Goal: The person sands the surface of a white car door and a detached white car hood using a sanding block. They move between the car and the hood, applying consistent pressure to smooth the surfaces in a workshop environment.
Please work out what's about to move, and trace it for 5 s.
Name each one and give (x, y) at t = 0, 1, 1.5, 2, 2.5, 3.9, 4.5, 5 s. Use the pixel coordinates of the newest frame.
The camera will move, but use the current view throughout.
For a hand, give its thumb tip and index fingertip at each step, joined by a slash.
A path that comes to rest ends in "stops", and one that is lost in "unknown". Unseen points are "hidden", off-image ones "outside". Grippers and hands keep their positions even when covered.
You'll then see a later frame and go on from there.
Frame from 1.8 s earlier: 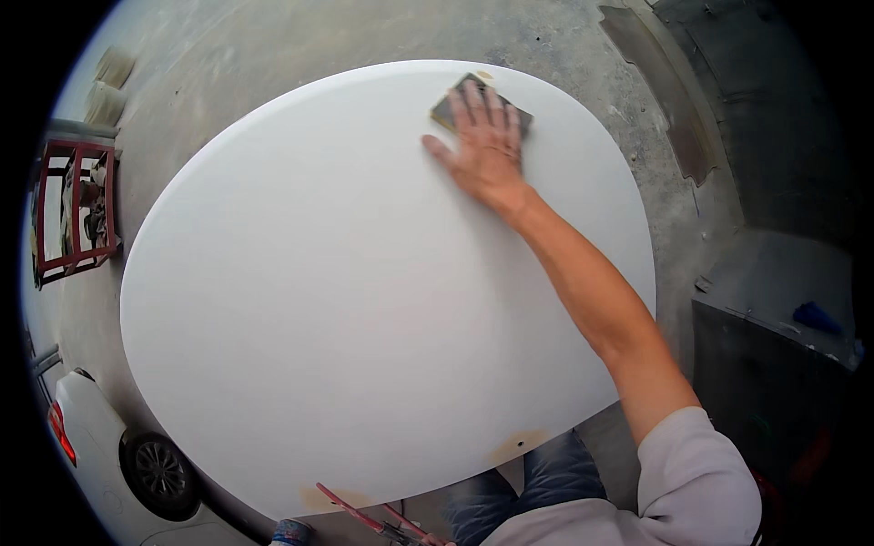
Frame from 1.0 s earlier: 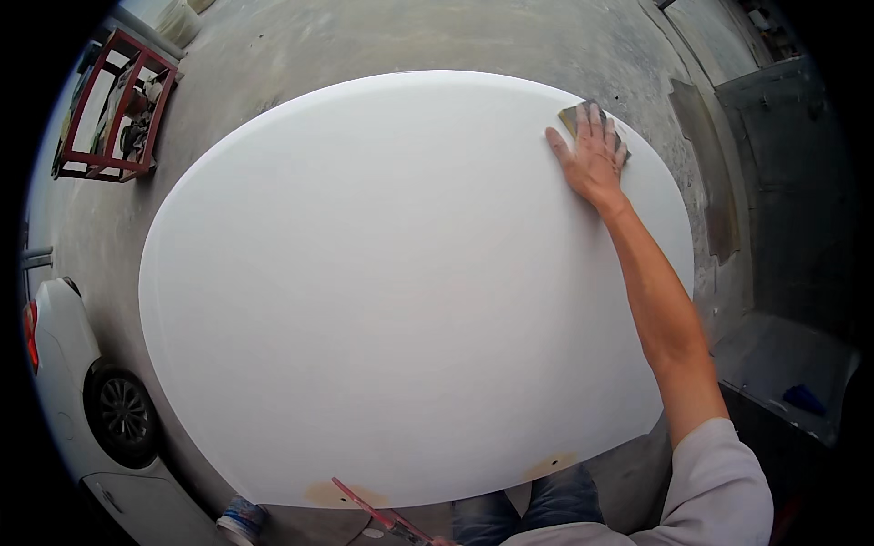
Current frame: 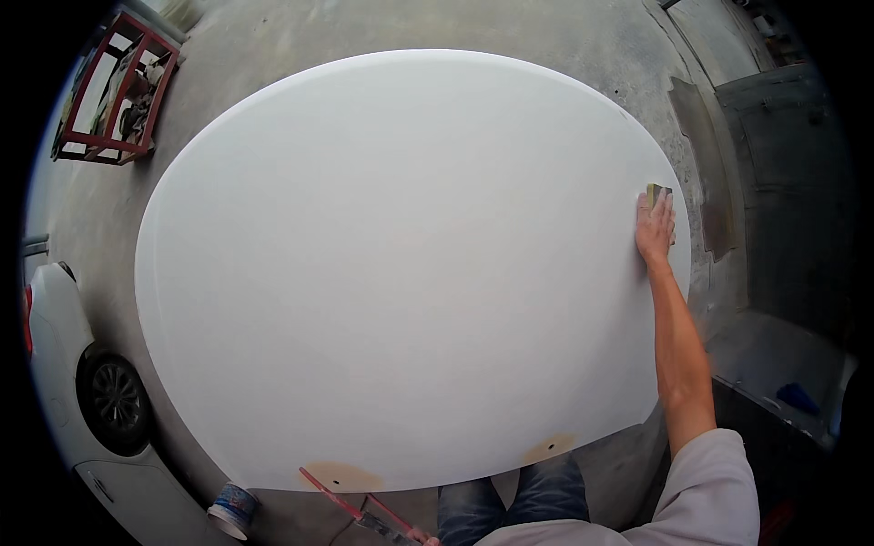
grey and yellow sanding block: (660, 210) (659, 300) (433, 224) (265, 358) (637, 362) (638, 370) (256, 449) (408, 453)
air blow gun with red nozzle and hose: (380, 526) (388, 528) (358, 545) outside outside (374, 544) hidden hidden
left hand: (436, 531)/(427, 533) (447, 545)/outside outside outside outside outside outside outside
right hand: (632, 190)/(657, 179) (646, 297)/(665, 281) (370, 258)/(409, 202) (270, 396)/(248, 362) (619, 349)/(644, 336) (619, 372)/(640, 358) (267, 469)/(246, 454) (418, 465)/(394, 469)

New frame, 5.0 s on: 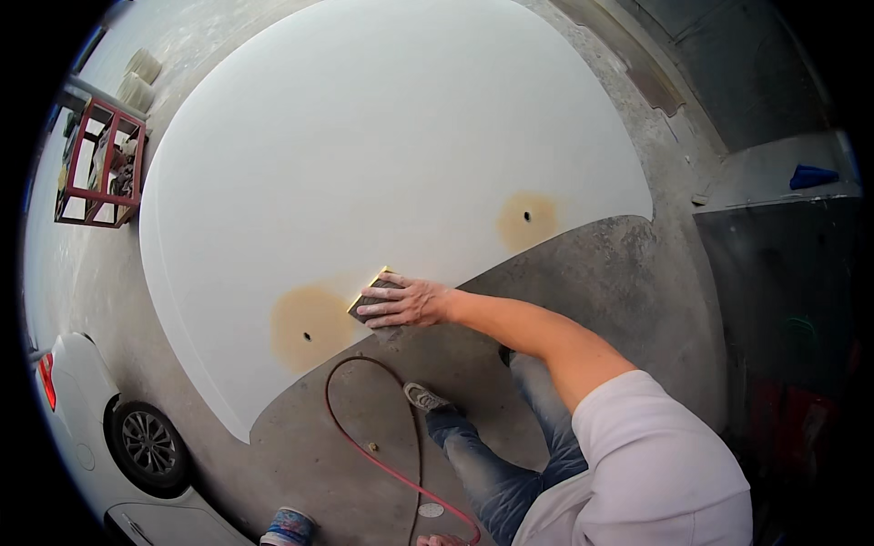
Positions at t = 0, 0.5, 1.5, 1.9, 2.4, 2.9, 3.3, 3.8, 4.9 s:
grey and yellow sanding block: (381, 302) (601, 232) (711, 188) (744, 156) (664, 32) outside outside (605, 2) outside
air blow gun with red nozzle and hose: hidden (484, 517) (681, 428) (701, 302) (700, 247) (749, 189) (711, 82) hidden outside
left hand: (431, 533)/(444, 543) (532, 489)/(530, 502) (701, 408)/(700, 418) (717, 299)/(707, 315) (713, 235)/(707, 245) (745, 172)/(741, 172) (704, 81)/(705, 74) (670, 33)/(671, 28) outside
right hand: (400, 322)/(370, 325) (604, 246)/(589, 233) (713, 189)/(705, 188) (741, 150)/(732, 149) (670, 26)/(659, 24) outside outside (609, 1)/(600, 5) outside

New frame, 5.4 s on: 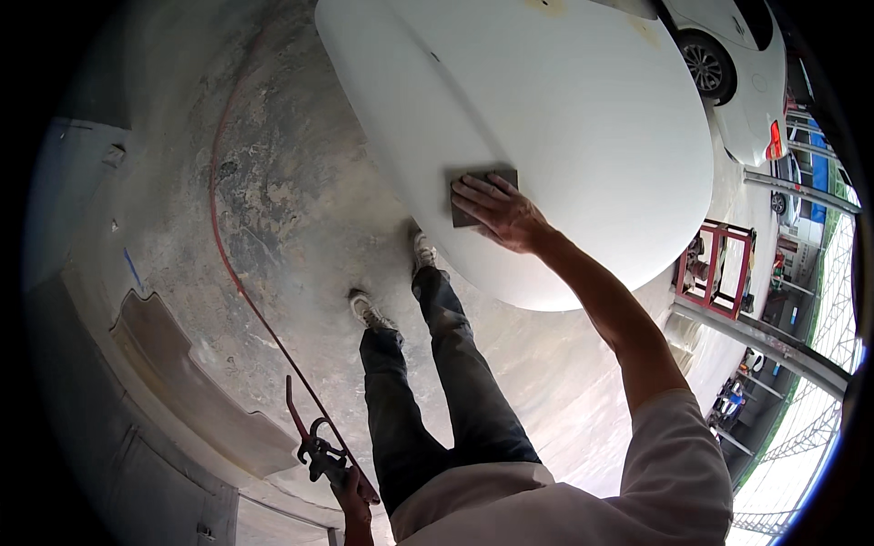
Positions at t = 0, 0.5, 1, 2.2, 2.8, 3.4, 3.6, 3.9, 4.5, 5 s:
grey and yellow sanding block: (483, 198) (475, 230) (445, 234) outside (400, 17) (467, 90) (393, 2) (388, 17) (495, 209) (510, 258)
air blow gun with red nozzle and hose: (325, 456) (387, 411) (407, 420) (343, 397) (318, 391) (328, 385) (329, 387) (335, 391) (409, 438) (437, 424)
left hand: (352, 467)/(355, 484) (422, 416)/(422, 434) (436, 422)/(439, 437) (368, 401)/(370, 409) (349, 393)/(345, 405) (360, 401)/(358, 406) (361, 392)/(359, 399) (370, 393)/(368, 410) (433, 443)/(420, 432) (465, 424)/(453, 421)
right hand: (476, 226)/(459, 195) (487, 247)/(454, 246) (448, 251)/(426, 243) (343, 19)/(333, 4) (387, 39)/(391, 10) (448, 114)/(440, 83) (379, 21)/outside (366, 47)/(373, 10) (486, 246)/(465, 211) (506, 277)/(478, 263)

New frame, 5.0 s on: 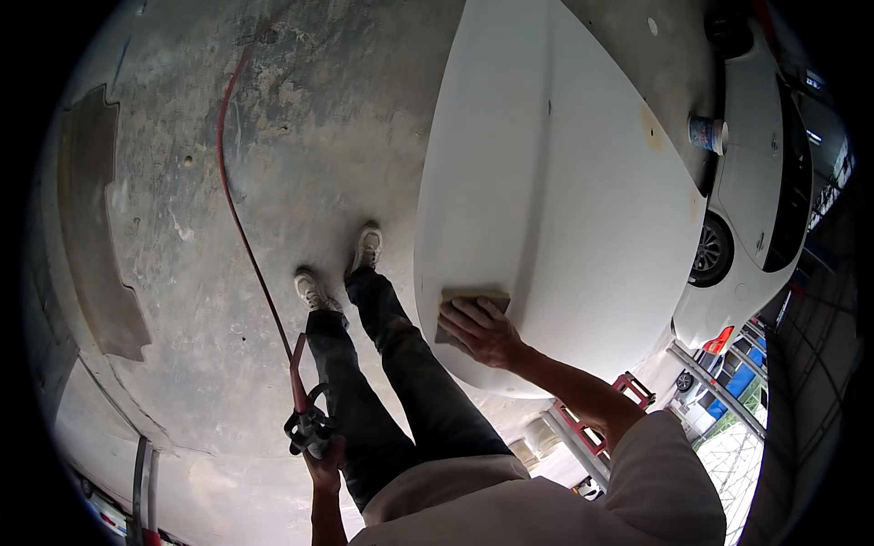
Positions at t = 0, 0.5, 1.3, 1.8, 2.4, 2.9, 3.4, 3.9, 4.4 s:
grey and yellow sanding block: (471, 317) (438, 176) (448, 347) (452, 359) (478, 332) (497, 184) (497, 367) (541, 203) (552, 118)
air blow gun with red nozzle and hose: (310, 427) (302, 439) (274, 357) (363, 156) outside (319, 56) (331, 148) (278, 185) (320, 113)
left hand: (339, 441)/(328, 432) (330, 450)/(321, 458) (291, 398)/(273, 422) (324, 207)/(282, 234) (336, 15)/(278, 27) (278, 106)/(231, 126) (316, 213)/(286, 216) (289, 257)/(262, 275) (309, 189)/(283, 233)
right hand: (454, 329)/(440, 303) (405, 200)/(410, 175) (421, 352)/(449, 324) (431, 350)/(463, 336) (468, 310)/(497, 313) (479, 167)/(506, 161) (470, 368)/(490, 346) (519, 200)/(535, 177) (538, 113)/(551, 98)

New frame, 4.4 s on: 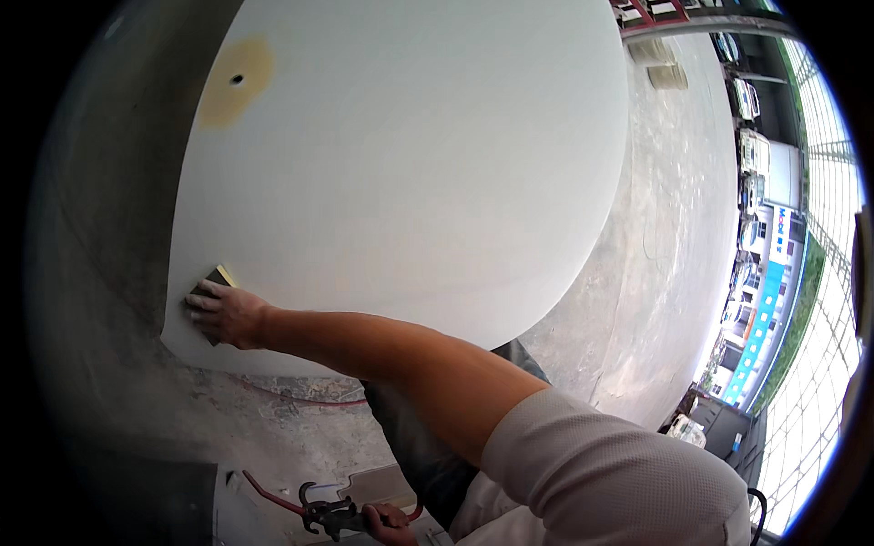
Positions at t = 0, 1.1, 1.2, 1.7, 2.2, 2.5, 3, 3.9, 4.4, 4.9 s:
grey and yellow sanding block: (213, 300) (515, 305) (537, 273) (571, 176) (569, 199) (599, 55) (578, 173) (580, 2) (587, 42) outside
air blow gun with red nozzle and hose: (332, 515) (231, 437) (245, 447) (347, 464) (372, 467) (446, 422) (489, 388) (515, 349) (552, 309) (562, 289)
left hand: (361, 503)/(382, 514) (267, 458)/(285, 488) (284, 460)/(300, 489) (377, 472)/(393, 494) (408, 459)/(426, 481) (475, 417)/(494, 438) (515, 381)/(533, 398) (543, 349)/(572, 373) (575, 306)/(598, 327) (588, 286)/(610, 301)
right hand: (224, 339)/(201, 323) (494, 318)/(526, 302) (521, 279)/(549, 268) (552, 190)/(570, 167) (550, 212)/(562, 177) (592, 61)/(596, 42) (566, 183)/(583, 159) (575, 8)/outside (581, 49)/(580, 24) outside

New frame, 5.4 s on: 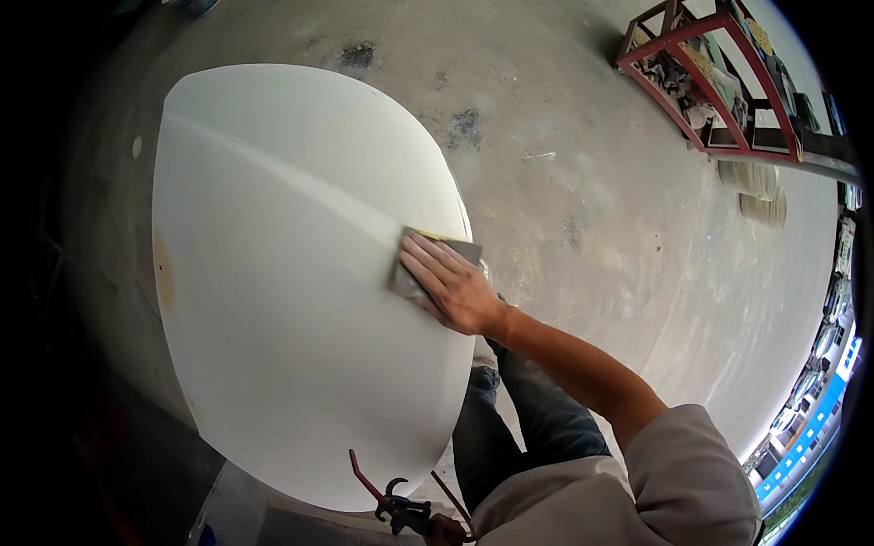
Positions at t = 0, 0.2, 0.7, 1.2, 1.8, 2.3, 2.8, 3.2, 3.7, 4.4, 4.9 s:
grey and yellow sanding block: (436, 268) (466, 280) (459, 263) (313, 117) (428, 192) (216, 100) (208, 101) (179, 95) (205, 88) (212, 76) (389, 112)
air blow gun with red nozzle and hose: (406, 512) (419, 509) (420, 505) (424, 497) (430, 475) (409, 453) (381, 422) hidden hidden hidden (425, 434)
left hand: (438, 512)/(446, 528) (454, 507)/(464, 523) (453, 499)/(469, 513) (457, 489)/(474, 505) (463, 466)/(480, 481) unknown
right hand: (421, 298)/(413, 253) (446, 306)/(435, 264) (433, 292)/(426, 243) (297, 149)/(287, 117) (427, 232)/(395, 199) (214, 123)/(203, 117) (208, 123)/(197, 116) (177, 113)/(170, 108) (206, 107)/(192, 103) (202, 85)/(206, 69) (385, 127)/(378, 86)

